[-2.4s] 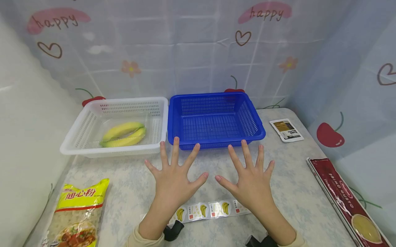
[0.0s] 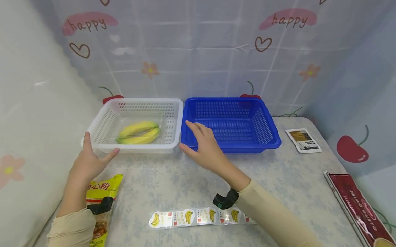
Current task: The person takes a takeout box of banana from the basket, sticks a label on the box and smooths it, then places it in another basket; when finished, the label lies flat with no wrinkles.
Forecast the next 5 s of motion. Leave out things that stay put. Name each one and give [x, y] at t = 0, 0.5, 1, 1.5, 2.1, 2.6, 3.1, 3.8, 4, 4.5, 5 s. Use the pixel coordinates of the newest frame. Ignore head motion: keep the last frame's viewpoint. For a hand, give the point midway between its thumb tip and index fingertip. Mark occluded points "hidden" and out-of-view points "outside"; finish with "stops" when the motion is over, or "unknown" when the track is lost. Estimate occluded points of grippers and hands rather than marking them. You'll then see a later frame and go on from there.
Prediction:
clear plastic takeout box of bananas: [140, 128] [140, 128] [140, 128] [140, 128] [139, 128] [138, 128] [139, 127] [139, 116] [141, 115] [146, 115] [156, 115]
right hand: [184, 133] [165, 122] [152, 118] [152, 119] [152, 122] [154, 121] [156, 115] [161, 103] [164, 101] [171, 101] [183, 102]

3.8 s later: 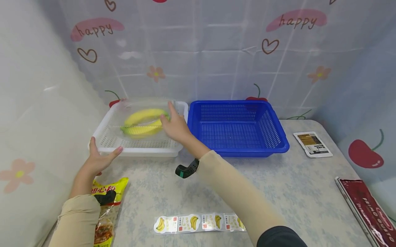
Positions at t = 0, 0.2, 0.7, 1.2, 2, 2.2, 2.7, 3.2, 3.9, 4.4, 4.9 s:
clear plastic takeout box of bananas: [145, 119] [147, 118] [151, 118] [161, 119] [178, 123] [181, 125] [183, 128] [187, 131] [190, 143] [191, 155] [192, 169]
left hand: [108, 142] [108, 142] [108, 143] [108, 142] [126, 129] [146, 129] [159, 127] [163, 130] [165, 144] [165, 155] [166, 171]
right hand: [167, 106] [169, 105] [177, 105] [189, 105] [207, 111] [210, 112] [214, 116] [216, 120] [219, 139] [220, 151] [221, 164]

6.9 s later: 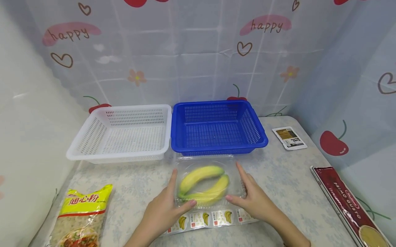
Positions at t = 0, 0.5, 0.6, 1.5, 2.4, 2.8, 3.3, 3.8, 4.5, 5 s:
clear plastic takeout box of bananas: [207, 181] [214, 178] [214, 179] [217, 177] stops
backing strip of banana labels: [201, 219] [201, 219] [201, 219] [201, 219] [201, 219] [201, 219] [201, 220] [207, 227] stops
left hand: [187, 184] [194, 181] [195, 181] [188, 182] [151, 207] [149, 224] [149, 228] [148, 232] [151, 228] [150, 225]
right hand: [233, 178] [240, 176] [241, 176] [246, 173] [202, 211] [176, 222] [159, 229] [158, 231] stops

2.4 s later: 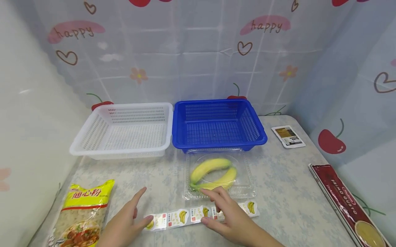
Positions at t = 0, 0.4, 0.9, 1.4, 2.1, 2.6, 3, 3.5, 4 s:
backing strip of banana labels: [199, 215] [199, 215] [202, 214] [207, 221] stops
left hand: [153, 202] [150, 218] [150, 222] [149, 226] [152, 222] [151, 220] [148, 220] [152, 220] [152, 222]
right hand: [203, 205] [177, 216] [160, 222] [160, 225] stops

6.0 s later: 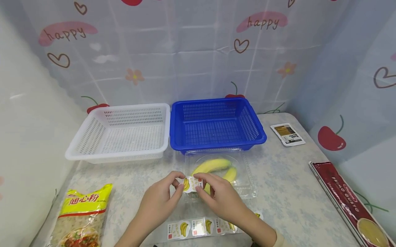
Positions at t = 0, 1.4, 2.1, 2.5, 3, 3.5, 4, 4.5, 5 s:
white banana label sticker: [192, 184] [218, 164] stops
left hand: [186, 183] [213, 162] [212, 162] [211, 162] [210, 166] [210, 167] [210, 168] [210, 169] [207, 169]
right hand: [195, 183] [222, 162] [221, 163] [221, 164] [224, 166] stops

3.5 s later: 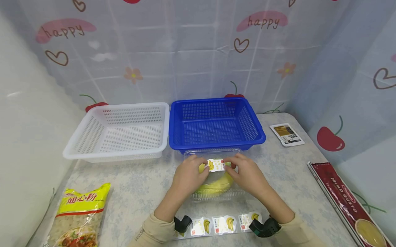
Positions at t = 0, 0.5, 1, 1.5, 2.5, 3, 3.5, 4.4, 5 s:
left hand: [209, 166] [209, 167] [209, 169] [206, 169] [190, 172] [193, 172] [195, 170] [195, 177] [191, 180]
right hand: [224, 166] [224, 165] [224, 165] [225, 164] [256, 132] [258, 125] stops

